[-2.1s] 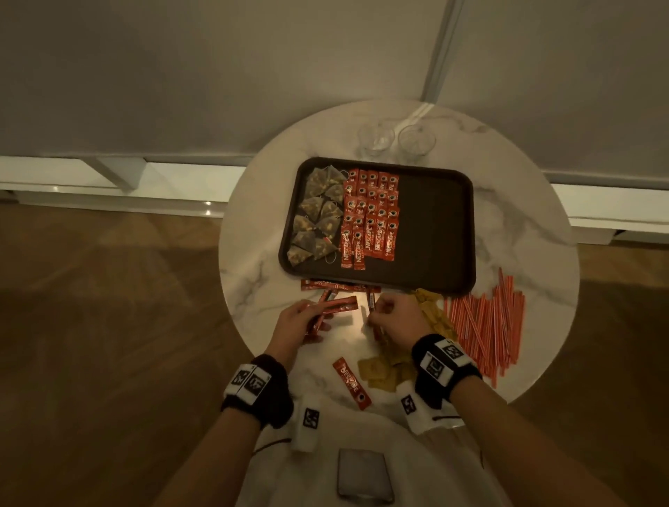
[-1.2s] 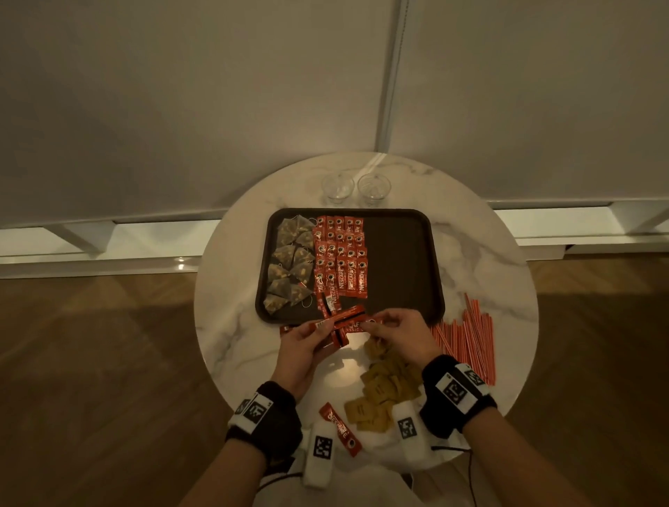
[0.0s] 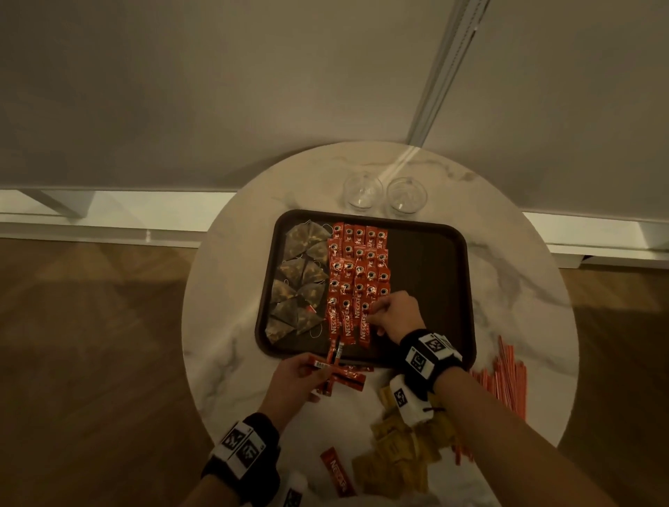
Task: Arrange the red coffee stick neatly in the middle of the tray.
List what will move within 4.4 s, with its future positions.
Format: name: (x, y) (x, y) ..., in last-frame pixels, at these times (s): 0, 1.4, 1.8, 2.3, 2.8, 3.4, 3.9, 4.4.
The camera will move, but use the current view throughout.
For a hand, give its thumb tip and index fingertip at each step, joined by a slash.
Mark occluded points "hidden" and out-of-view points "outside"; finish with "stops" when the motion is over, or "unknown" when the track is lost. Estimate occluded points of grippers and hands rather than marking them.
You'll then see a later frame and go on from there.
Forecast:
red coffee stick: (343, 375) (367, 391) (379, 386) (386, 381) (388, 331) (370, 320) stops
red coffee stick: (333, 363) (358, 359) (349, 363) (365, 362) (350, 367) (343, 362) (355, 352) (380, 340)
left hand: (329, 365)/(330, 364) (349, 377)/(359, 375) (357, 390)/(354, 379) (373, 395)/(369, 382) (330, 360)/(340, 354) (337, 348)/(332, 324) (350, 337)/(346, 317) (375, 330)/(372, 322)
right hand: (369, 318)/(371, 315) (394, 402)/(383, 394) (420, 401)/(409, 407) (386, 391)/(379, 394) (389, 336)/(394, 333) (369, 319)/(375, 325) (370, 357)/(368, 364) (387, 351)/(389, 346)

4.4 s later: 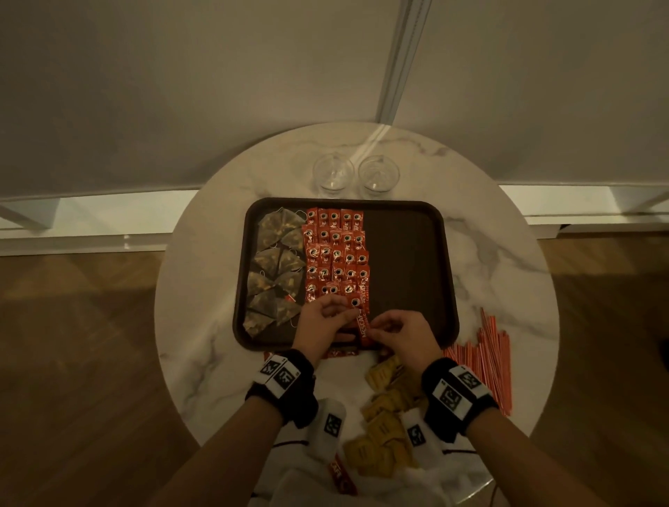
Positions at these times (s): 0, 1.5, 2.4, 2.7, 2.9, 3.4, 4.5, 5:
red coffee stick: (362, 322) (369, 297) stops
red coffee stick: hidden (288, 353) (297, 376) (285, 367) (279, 362) (317, 394) (303, 326) (308, 322)
red coffee stick: hidden (337, 360) (330, 382) (323, 398) (318, 394) (332, 410) (323, 315) (317, 325)
red coffee stick: hidden (307, 361) (305, 387) (289, 389) stops
left hand: (354, 313)/(351, 305) (278, 380)/(280, 351) (289, 391)/(293, 375) (276, 376)/(279, 373) (272, 380)/(276, 378) (313, 403)/(314, 404) (296, 325)/(300, 325) (304, 325)/(301, 318)
right hand: (368, 332)/(370, 327) (339, 379)/(328, 354) (337, 383)/(333, 365) (331, 385)/(326, 377) (329, 386)/(328, 380) (323, 412)/(336, 399) (333, 318)/(331, 323) (329, 314)/(327, 324)

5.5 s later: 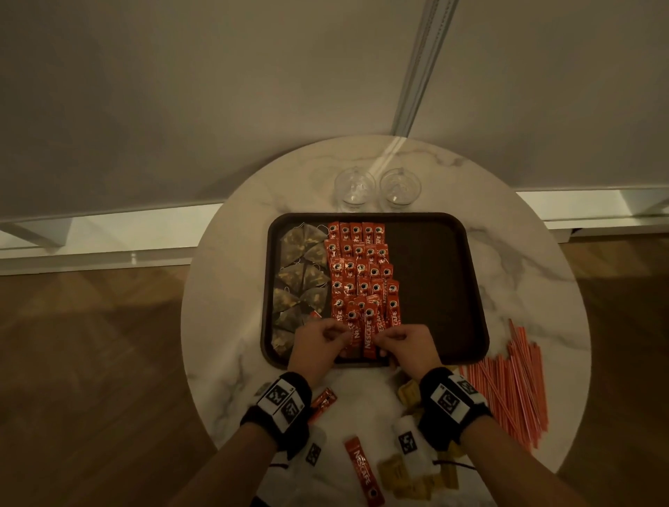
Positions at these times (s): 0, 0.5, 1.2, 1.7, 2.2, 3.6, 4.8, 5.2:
red coffee stick: (321, 404) (321, 404) (321, 417) (382, 415) (403, 430) (390, 347) hidden (374, 333)
red coffee stick: (364, 470) (364, 470) (364, 470) (364, 470) (364, 470) (343, 416) (392, 337) (391, 333)
left hand: (349, 333)/(351, 329) (346, 348)/(349, 349) (310, 424)/(311, 419) (388, 435)/(378, 424) (405, 448)/(399, 438) (343, 424)/(343, 421) (385, 338)/(385, 333) (365, 349)/(368, 353)
right hand: (376, 339)/(374, 342) (364, 338)/(366, 345) (364, 411)/(366, 423) (399, 399)/(391, 402) (424, 432)/(417, 436) (396, 352)/(395, 356) (398, 346)/(397, 347) (394, 337)/(398, 344)

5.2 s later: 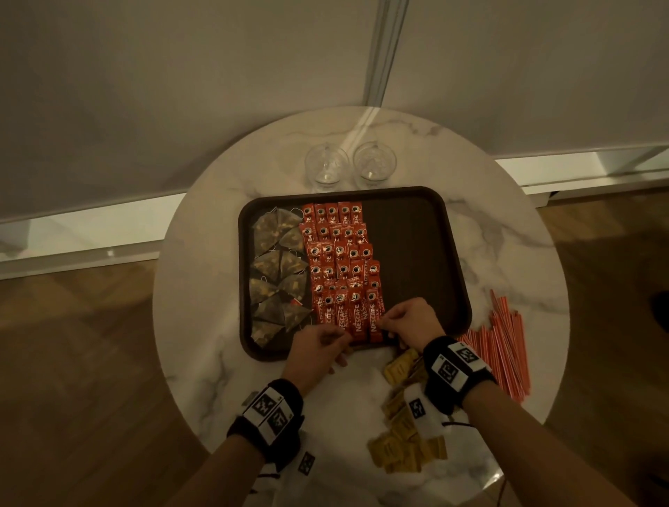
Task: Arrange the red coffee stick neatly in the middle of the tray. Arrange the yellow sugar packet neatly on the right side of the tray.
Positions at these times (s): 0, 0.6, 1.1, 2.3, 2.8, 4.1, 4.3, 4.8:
yellow sugar packet: hidden hidden hidden hidden hidden hidden (415, 345) (394, 286)
bunch of yellow sugar packets: hidden hidden hidden (421, 416) (394, 452) (414, 396) (411, 375) (361, 343)
left hand: (348, 334)/(351, 338) (341, 340)/(347, 344) (346, 358)/(352, 363) (415, 412)/(410, 414) (415, 479)/(390, 410) (399, 395)/(400, 370) (404, 364)/(415, 358) (365, 304)/(369, 297)
right hand: (377, 319)/(382, 325) (381, 300)/(380, 302) (419, 305)/(411, 304) (428, 405)/(420, 392) (474, 433)/(466, 425) (431, 384)/(423, 376) (417, 359)/(415, 350) (408, 287)/(403, 285)

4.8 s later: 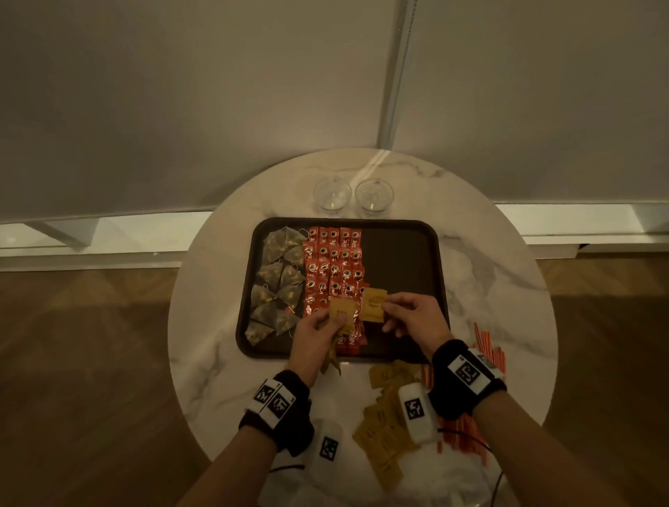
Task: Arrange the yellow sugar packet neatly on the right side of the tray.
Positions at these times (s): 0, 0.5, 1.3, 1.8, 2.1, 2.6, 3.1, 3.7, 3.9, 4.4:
yellow sugar packet: (373, 304) (375, 248) (367, 237) stops
yellow sugar packet: (342, 315) (334, 273) (364, 242) (388, 243) (395, 237) (387, 243) stops
bunch of yellow sugar packets: (333, 350) (331, 287) (342, 269) (348, 259) (337, 251) hidden hidden hidden hidden (336, 223)
left hand: (342, 315)/(348, 310) (335, 275)/(337, 275) (369, 239)/(373, 238) (349, 247)/(357, 232) (346, 246)/(352, 243) (353, 242)/(353, 240) (349, 236)/(349, 236) (345, 243)/(340, 241) (344, 238)/(340, 238) (349, 227)/(343, 227)
right hand: (384, 306)/(379, 303) (381, 245)/(382, 247) (372, 240)/(368, 237) (392, 238)/(389, 237) (394, 233)/(395, 233) (388, 243)/(389, 242) (392, 243)/(393, 240) (378, 256)/(376, 256) (371, 260)/(367, 259) (376, 270)/(373, 264)

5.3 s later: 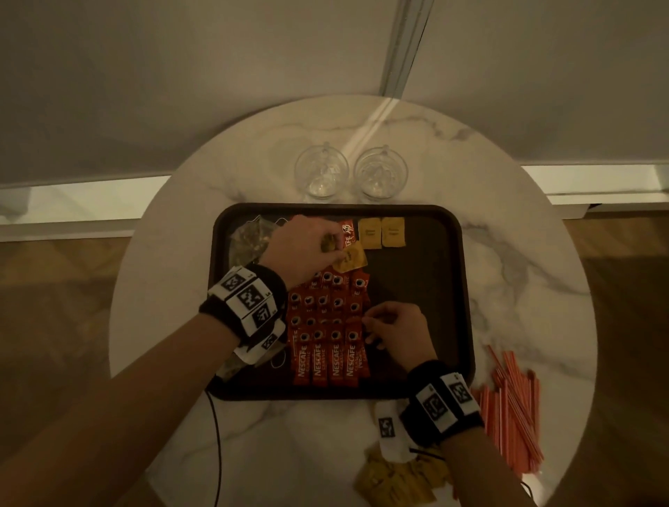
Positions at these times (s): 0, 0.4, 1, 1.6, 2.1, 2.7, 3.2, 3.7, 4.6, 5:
yellow sugar packet: (351, 257) (366, 290) (376, 270) (372, 257) (372, 247) stops
yellow sugar packet: hidden hidden hidden (339, 274) (363, 265) (392, 261) (394, 256) (395, 249) (400, 244) (400, 244)
yellow sugar packet: hidden hidden hidden hidden hidden hidden hidden (375, 255) (400, 281) (399, 274)
bunch of yellow sugar packets: (330, 244) hidden hidden (331, 287) (339, 285) hidden hidden (354, 271) (357, 304) (360, 296)
left hand: (347, 251)/(341, 250) (367, 278)/(363, 275) (383, 251)/(379, 252) (342, 267)/(347, 256) (366, 246)/(367, 247) (393, 254)/(394, 255) (379, 242)/(384, 242) (355, 236)/(369, 237) (376, 259)/(388, 276) (390, 272)/(393, 265)
right hand: (365, 317)/(365, 319) (387, 282)/(381, 280) (390, 271)/(382, 266) (377, 260)/(383, 255) (382, 256)/(375, 265) (397, 258)/(393, 259) (406, 258)/(402, 258) (411, 243)/(412, 245) (412, 284)/(409, 274) (416, 273)/(410, 262)

